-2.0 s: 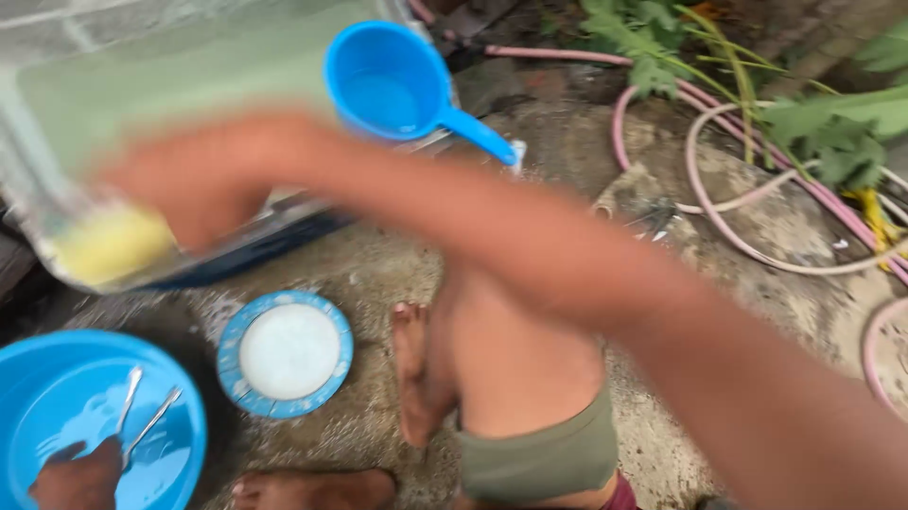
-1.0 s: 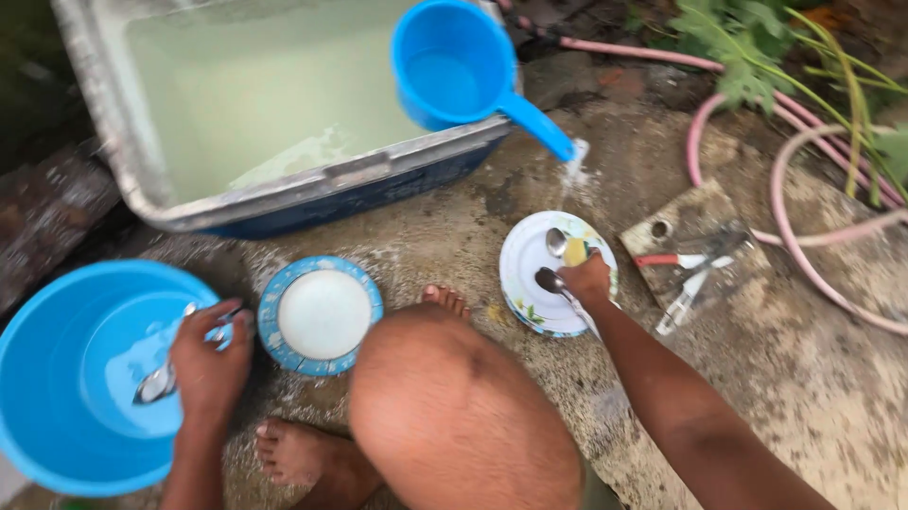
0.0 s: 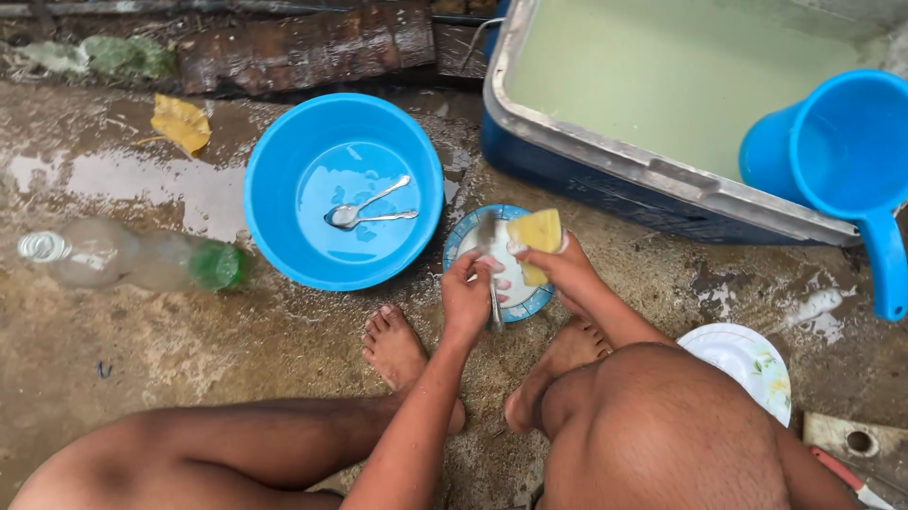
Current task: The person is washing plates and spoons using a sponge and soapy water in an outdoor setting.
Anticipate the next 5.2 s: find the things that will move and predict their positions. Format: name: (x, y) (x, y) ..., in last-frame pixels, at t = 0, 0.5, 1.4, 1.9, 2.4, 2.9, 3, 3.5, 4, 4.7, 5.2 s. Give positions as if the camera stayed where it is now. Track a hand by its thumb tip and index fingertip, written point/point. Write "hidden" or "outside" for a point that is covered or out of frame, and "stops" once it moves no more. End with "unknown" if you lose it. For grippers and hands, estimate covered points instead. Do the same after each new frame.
yellow and green sponge: (536, 237) (525, 225) (517, 248) (510, 261) (510, 266) (516, 255) (527, 246) (527, 246) (530, 237) (530, 236) (556, 206)
first pair of metal spoons: (491, 264) (500, 258) (479, 265) (485, 264) (489, 270) (491, 263) (502, 269) (509, 270) (509, 266) (491, 251) (495, 243)
left hand: (483, 258)/(484, 251) (490, 280)/(503, 278) (477, 288)/(483, 287) (489, 290)/(494, 288) (492, 294)/(500, 297) (496, 288)/(504, 292) (499, 296)/(507, 291) (508, 290)/(517, 299) (502, 292)/(509, 295) (490, 280)/(496, 268) (500, 275)/(507, 260)
right hand: (516, 259)/(518, 238) (508, 243)/(505, 211) (506, 260)/(518, 248) (507, 260)/(518, 256) (509, 269)/(524, 261) (513, 268)/(530, 254) (517, 259)/(534, 245) (516, 257)/(526, 247) (533, 245)/(532, 230) (518, 245)/(518, 231) (530, 208)/(540, 188)

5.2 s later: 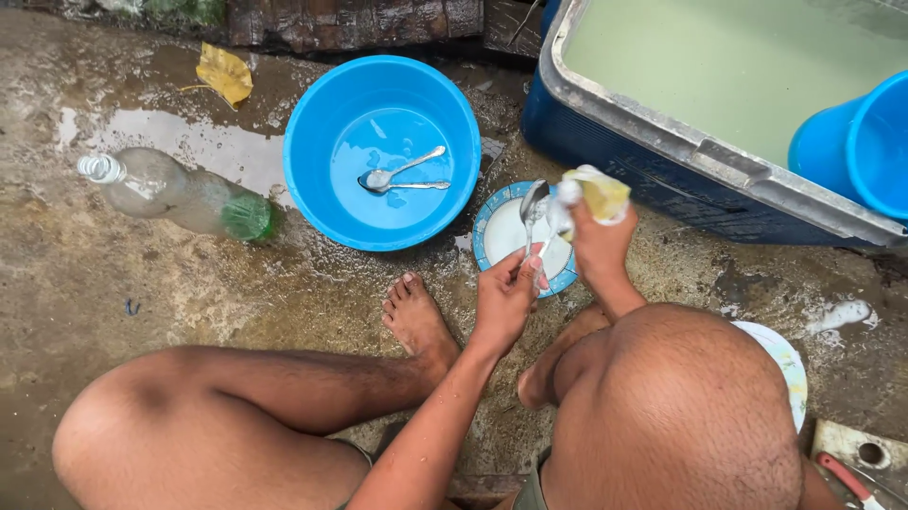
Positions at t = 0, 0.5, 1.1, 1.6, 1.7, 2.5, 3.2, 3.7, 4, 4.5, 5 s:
yellow and green sponge: (599, 195) (563, 208) (571, 213) (531, 243) (528, 247) (544, 242) (607, 269) (775, 411) (732, 416) (714, 348) (593, 248)
first pair of metal spoons: (535, 227) (539, 240) (546, 248) (538, 282) (536, 284) (545, 268) (448, 185) (384, 185) (402, 186) stops
second pair of metal spoons: hidden hidden hidden hidden hidden (736, 407) (736, 407) (736, 407) (725, 414) (724, 347) (568, 231)
left hand: (537, 260)/(543, 245) (540, 271)/(551, 258) (544, 275)/(555, 267) (511, 272)/(497, 261) (514, 266)/(508, 247) (514, 241)/(522, 245) (407, 167)/(414, 169) (357, 187)/(346, 191) (357, 191)/(333, 181) (544, 249)/(545, 241) (541, 258)/(537, 270)
right hand: (572, 195)/(584, 176) (544, 222)/(540, 199) (546, 226)/(545, 212) (522, 261)/(521, 254) (519, 265)/(520, 259) (537, 269)/(529, 255) (598, 280)/(589, 264) (746, 410)/(753, 405) (703, 420)/(754, 420) (687, 355)/(699, 337) (580, 251)/(583, 236)

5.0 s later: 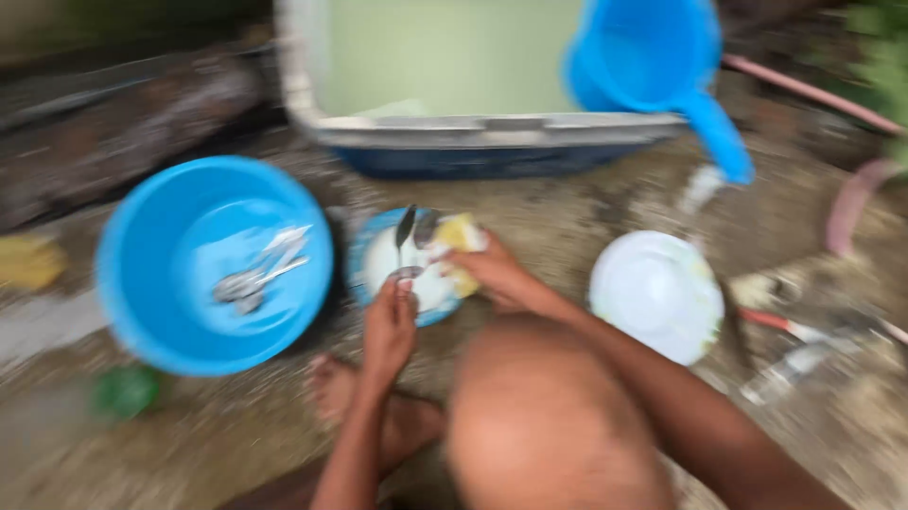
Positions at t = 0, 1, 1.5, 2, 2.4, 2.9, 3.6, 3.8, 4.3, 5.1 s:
yellow and green sponge: (457, 244) (443, 245) (455, 235) (418, 275) (412, 282) (441, 276) (432, 235) (426, 265) (427, 278) (409, 279)
second pair of metal spoons: (411, 249) (405, 279) (400, 296) (401, 295) (392, 291) (398, 290) (400, 287) (405, 286) (411, 289) (426, 307)
left hand: (409, 282)/(415, 294) (415, 305)/(426, 312) (412, 321)/(421, 329) (413, 317)/(420, 326) (412, 316)/(421, 330) (415, 313)/(429, 328) (419, 309)/(438, 318) (430, 314)/(444, 325) (431, 315)/(446, 327) (393, 298)/(381, 285)
right hand: (446, 254)/(443, 237) (434, 257)/(440, 248) (442, 253)/(452, 241) (414, 291)/(414, 266) (422, 278)/(423, 257) (432, 265)/(420, 263) (437, 234)/(433, 223) (410, 274)/(398, 266) (408, 283)/(398, 278) (411, 299)/(408, 293)

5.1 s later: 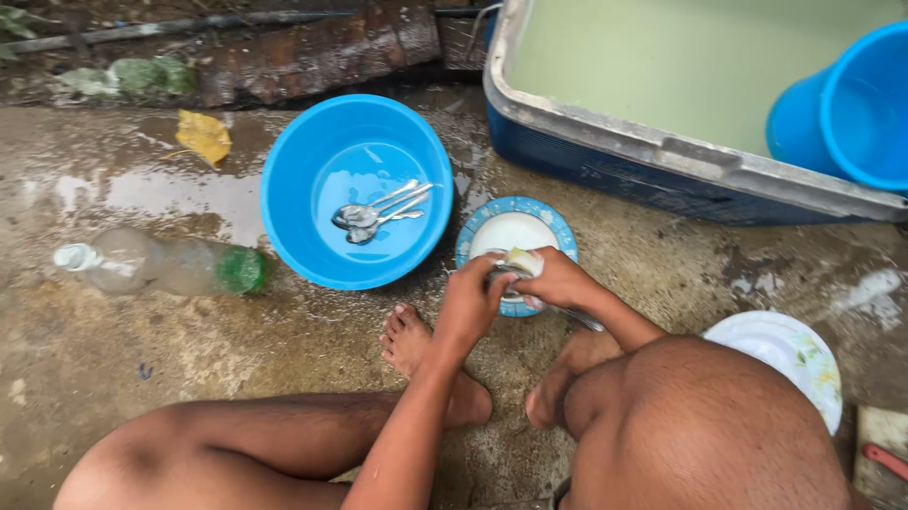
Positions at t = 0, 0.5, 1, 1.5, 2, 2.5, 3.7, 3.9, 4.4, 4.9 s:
yellow and green sponge: (521, 264) (546, 261) (698, 339) (801, 414) (821, 475) (791, 447) (814, 418) (828, 389) (739, 327) (504, 250)
second pair of metal spoons: (539, 295) (482, 259) (376, 218) (371, 227) (381, 221) stops
white plate with floral rim: (772, 374) (772, 374) (772, 374) (772, 374) (772, 374) (772, 374) (737, 344) (721, 324) (613, 298) (434, 216)
left hand: (510, 275)/(502, 259) (428, 241)/(442, 234) (329, 222)/(324, 225) (323, 228)/(300, 229) (322, 207)/(297, 200) (352, 213)/(332, 204) (402, 243)/(389, 225) (462, 243)/(457, 225) (559, 273)/(579, 280) (410, 239)/(407, 217)
right hand: (517, 283)/(514, 277) (526, 293)/(521, 273) (688, 330)/(686, 309) (785, 403)/(792, 392) (790, 457)/(832, 473) (755, 434)/(814, 458) (798, 396)/(796, 395) (811, 365)/(795, 367) (728, 334)/(712, 330) (515, 272)/(508, 248)

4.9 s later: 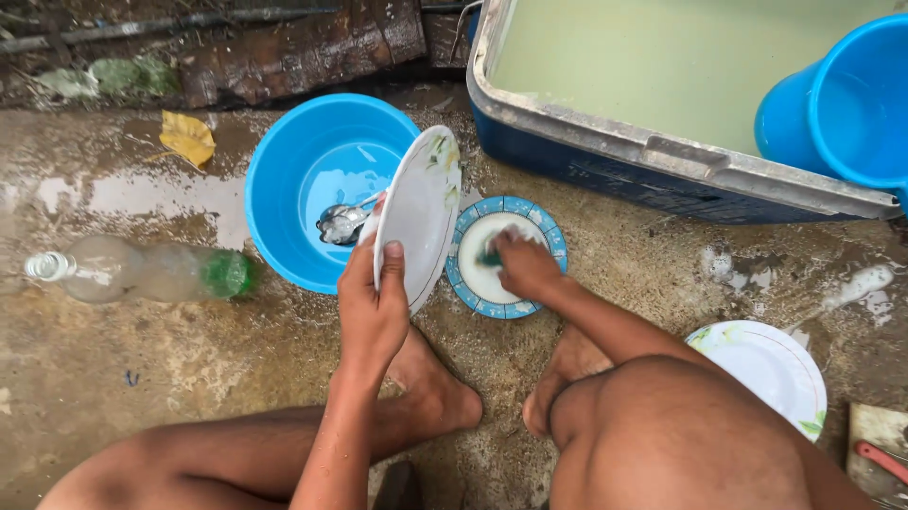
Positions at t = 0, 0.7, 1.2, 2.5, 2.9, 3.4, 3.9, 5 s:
yellow and green sponge: (494, 251) (498, 264) (490, 258) (483, 248) (489, 226) (493, 285) (527, 219) (465, 244)
white plate with floral rim: (418, 220) (463, 234) (475, 247) (491, 247) (517, 262) (457, 241) (466, 253) (457, 243)
left hand: (395, 244)/(392, 221) (395, 248)/(415, 231) (413, 257)/(432, 245) (437, 247)/(451, 238) (469, 255)/(488, 257) (417, 251)/(425, 233) (422, 259)/(434, 250) (429, 248)/(437, 246)
right hand: (505, 272)/(498, 248) (513, 279)/(492, 262) (508, 270)/(494, 250) (482, 259)/(479, 235) (492, 241)/(491, 217) (513, 294)/(500, 256) (537, 247)/(533, 219) (475, 260)/(469, 227)

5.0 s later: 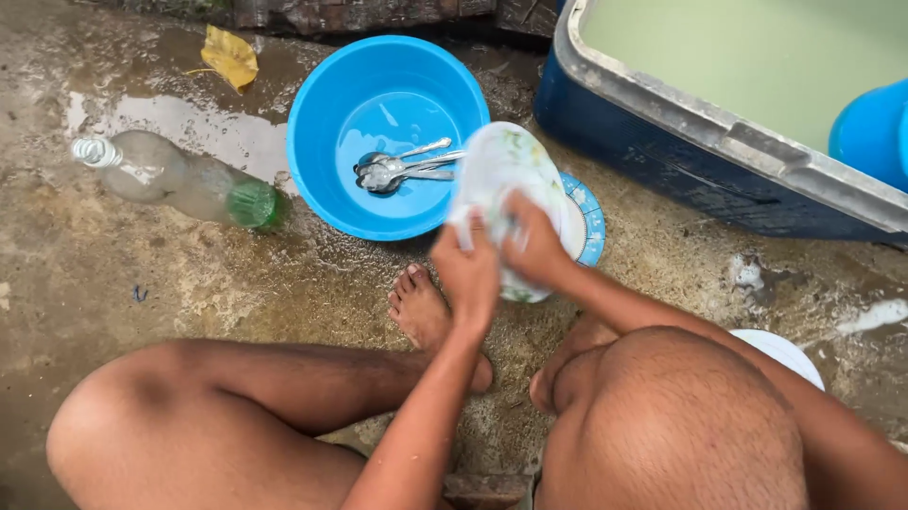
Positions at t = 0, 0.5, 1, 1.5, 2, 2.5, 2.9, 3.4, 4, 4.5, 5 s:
yellow and green sponge: (501, 220) (515, 195) (517, 203) (500, 226) (542, 189) (554, 176) (561, 104) (533, 211) (497, 235) (557, 256) (602, 271)
white plate with floral rim: (508, 213) (520, 228) (513, 212) (508, 218) (498, 223) (504, 219) (531, 227) (468, 157) (450, 198) (540, 234) (340, 120)
left hand: (476, 214)/(480, 215) (487, 228)/(487, 242) (470, 223)/(472, 218) (458, 228)/(464, 229) (424, 241)/(438, 241) (420, 237)/(437, 237) (505, 245)/(515, 248) (530, 214)/(537, 234) (526, 258)/(539, 269) (494, 250)/(494, 265) (315, 143)/(304, 146)
right hand: (509, 237)/(508, 203) (529, 216)/(520, 197) (533, 218)/(525, 195) (519, 240)/(504, 218) (554, 214)/(542, 186) (566, 202)/(563, 172) (574, 102)/(551, 92) (517, 236)/(526, 209) (491, 234)/(478, 192) (534, 188)/(507, 188) (593, 243)/(573, 249)

